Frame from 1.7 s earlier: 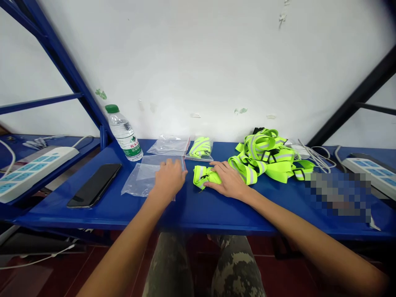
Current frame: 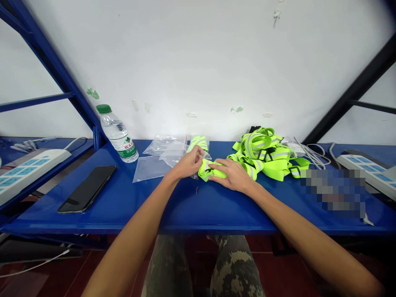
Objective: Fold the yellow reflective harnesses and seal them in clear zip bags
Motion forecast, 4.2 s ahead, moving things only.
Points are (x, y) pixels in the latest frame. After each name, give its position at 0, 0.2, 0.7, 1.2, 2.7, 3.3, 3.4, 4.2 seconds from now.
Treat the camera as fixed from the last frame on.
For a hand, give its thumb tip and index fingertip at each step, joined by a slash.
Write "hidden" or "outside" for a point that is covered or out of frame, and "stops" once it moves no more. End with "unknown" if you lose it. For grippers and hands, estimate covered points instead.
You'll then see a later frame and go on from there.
folded yellow reflective harness: (212, 171) (214, 169) (216, 164) (213, 167) (216, 167) (215, 166) (215, 168) (221, 157)
clear zip bag: (179, 157) (183, 150) (181, 153) (178, 156) (189, 155) (188, 150) (187, 151) (202, 141)
left hand: (203, 158)/(204, 157) (205, 161)/(209, 160) (207, 161)/(211, 158) (206, 156)/(209, 154) (213, 160)/(213, 154) (214, 158)/(216, 154) (213, 158)/(215, 153) (217, 160)/(211, 155)
right hand: (211, 179)/(208, 166) (211, 176)/(209, 164) (212, 171)/(212, 160) (210, 176)/(208, 165) (214, 174)/(212, 161) (212, 172)/(214, 162) (211, 174)/(211, 164) (225, 154)/(227, 152)

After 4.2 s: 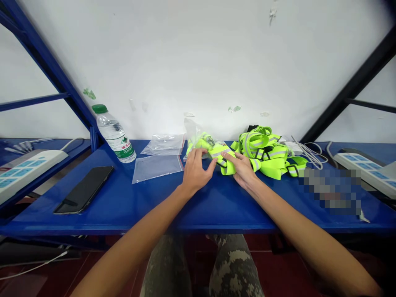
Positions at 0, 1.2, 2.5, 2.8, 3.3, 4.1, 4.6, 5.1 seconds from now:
folded yellow reflective harness: (218, 157) (214, 163) (208, 164) (205, 162) (207, 157) (201, 155) stops
clear zip bag: (198, 140) (185, 152) (181, 156) (185, 155) (201, 151) (201, 155) (201, 156) (201, 160)
left hand: (214, 159)/(208, 154) (210, 158)/(206, 157) (205, 157)/(209, 149) (210, 159)/(213, 150) (218, 165)/(224, 159) (206, 169)/(210, 167) (207, 173)/(211, 170) (217, 160)/(219, 156)
right hand: (222, 154)/(224, 152) (217, 158)/(218, 157) (214, 170)/(210, 157) (210, 169)/(213, 159) (217, 164)/(220, 156) (219, 162)/(223, 163) (220, 167)/(221, 162) (221, 165)/(223, 160)

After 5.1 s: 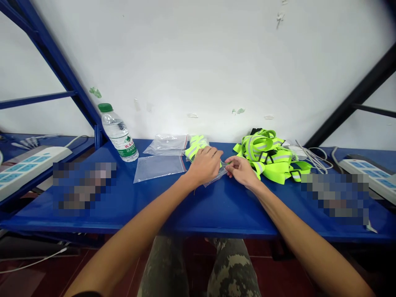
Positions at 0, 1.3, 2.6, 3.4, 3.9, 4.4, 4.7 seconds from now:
folded yellow reflective harness: (202, 158) (204, 169) (205, 172) (204, 168) (202, 167) (200, 166) (197, 163)
clear zip bag: (204, 162) (205, 169) (207, 172) (205, 168) (203, 167) (201, 165) (199, 162)
left hand: (220, 162)/(221, 158) (222, 155)/(219, 154) (224, 158)/(219, 161) (220, 154)/(216, 157) (217, 150)/(213, 156) (213, 148)/(210, 153) (207, 144)/(205, 150)
right hand: (224, 167)/(226, 163) (220, 162)/(223, 163) (226, 157)/(226, 159) (221, 165)/(225, 159) (219, 169)/(225, 161) (218, 171)/(223, 163) (218, 173)/(223, 163)

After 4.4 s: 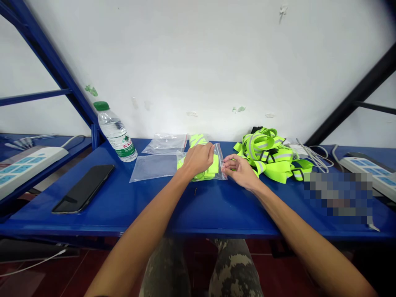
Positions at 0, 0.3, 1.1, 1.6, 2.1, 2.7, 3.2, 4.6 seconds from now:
folded yellow reflective harness: (200, 166) (198, 163) (198, 164) (199, 165) (200, 167) (202, 167) (203, 168) (207, 172)
clear zip bag: (202, 165) (199, 161) (199, 162) (201, 165) (202, 166) (204, 167) (205, 167) (209, 171)
left hand: (213, 148)/(210, 152) (208, 143)/(206, 149) (208, 144)/(206, 149) (212, 146)/(209, 151) (213, 147)/(211, 152) (216, 149)/(213, 154) (218, 150)/(215, 155) (224, 156)/(219, 160)
right hand: (219, 171)/(224, 162) (219, 173)/(223, 163) (218, 170)/(227, 162) (218, 169)/(228, 162) (219, 167)/(229, 162) (220, 166)/(232, 162) (221, 166)/(232, 162) (224, 159)/(230, 155)

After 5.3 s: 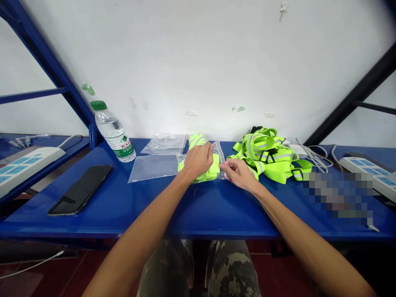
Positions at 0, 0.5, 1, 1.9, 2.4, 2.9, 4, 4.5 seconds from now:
folded yellow reflective harness: (201, 167) (203, 168) (216, 165) (211, 144) (217, 142) stops
clear zip bag: (202, 166) (204, 166) (217, 163) (211, 145) (217, 143) stops
yellow reflective harness with black buckle: (265, 149) (265, 149) (265, 149) (265, 149) (260, 146) (229, 144) (218, 136) (202, 141)
left hand: (212, 145)/(210, 151) (216, 146)/(215, 149) (220, 150)/(213, 158) (181, 143)/(183, 139) (215, 154)/(214, 142) (206, 136)/(203, 136) (214, 144)/(208, 111) (180, 71)/(183, 75)
right hand: (216, 166)/(225, 173) (214, 179)/(214, 167) (216, 170)/(217, 159) (214, 156)/(214, 148) (244, 141)/(239, 131) (227, 160)/(229, 144) (230, 66)/(229, 67) (224, 146)/(226, 144)

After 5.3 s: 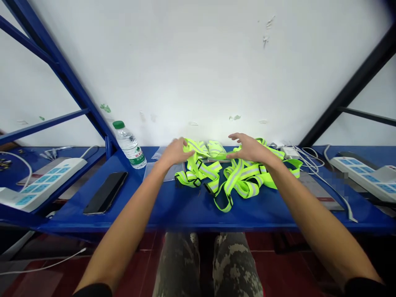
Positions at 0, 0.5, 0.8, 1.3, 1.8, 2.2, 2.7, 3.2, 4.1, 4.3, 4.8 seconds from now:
yellow reflective harness with black buckle: (202, 169) (203, 167) (221, 134) (214, 166) (210, 167) (213, 164) (205, 167) (220, 156) (209, 174) stops
left hand: (193, 157)/(187, 149) (184, 146)/(182, 149) (145, 96)/(149, 93) (180, 126)/(181, 127) (187, 125)/(192, 126) (202, 134)/(195, 134) (169, 107)/(164, 107) (159, 115)/(149, 119) (218, 149)/(216, 146) (210, 142)/(207, 143) (208, 141)/(205, 146)
right hand: (224, 158)/(226, 143) (219, 170)/(221, 174) (302, 80)/(305, 87) (219, 142)/(222, 144) (203, 153)/(213, 149) (218, 138)/(222, 136) (208, 163)/(212, 167) (283, 119)/(284, 121) (217, 132)/(217, 134) (210, 146)/(216, 135) (224, 148)/(219, 141)

